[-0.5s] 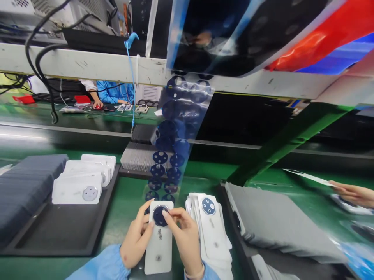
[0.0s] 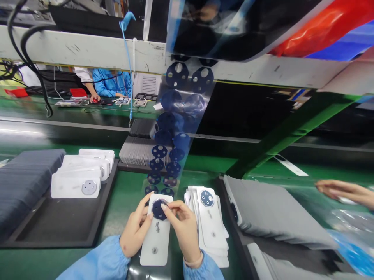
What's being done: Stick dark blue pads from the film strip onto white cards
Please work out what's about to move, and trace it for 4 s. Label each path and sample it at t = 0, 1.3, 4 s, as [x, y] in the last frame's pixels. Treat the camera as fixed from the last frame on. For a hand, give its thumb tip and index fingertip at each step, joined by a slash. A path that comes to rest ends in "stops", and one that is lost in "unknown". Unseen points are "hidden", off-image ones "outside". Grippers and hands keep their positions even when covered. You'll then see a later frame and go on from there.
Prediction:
white phone-shaped card: [157, 230] [155, 231] [152, 220]
dark blue round pad: [160, 209] [160, 210] [152, 208]
left hand: [154, 211]/[152, 193] [154, 211]/[153, 192] [144, 205]/[142, 196]
right hand: [163, 206]/[166, 209] [164, 206]/[165, 208] [150, 215]/[152, 202]

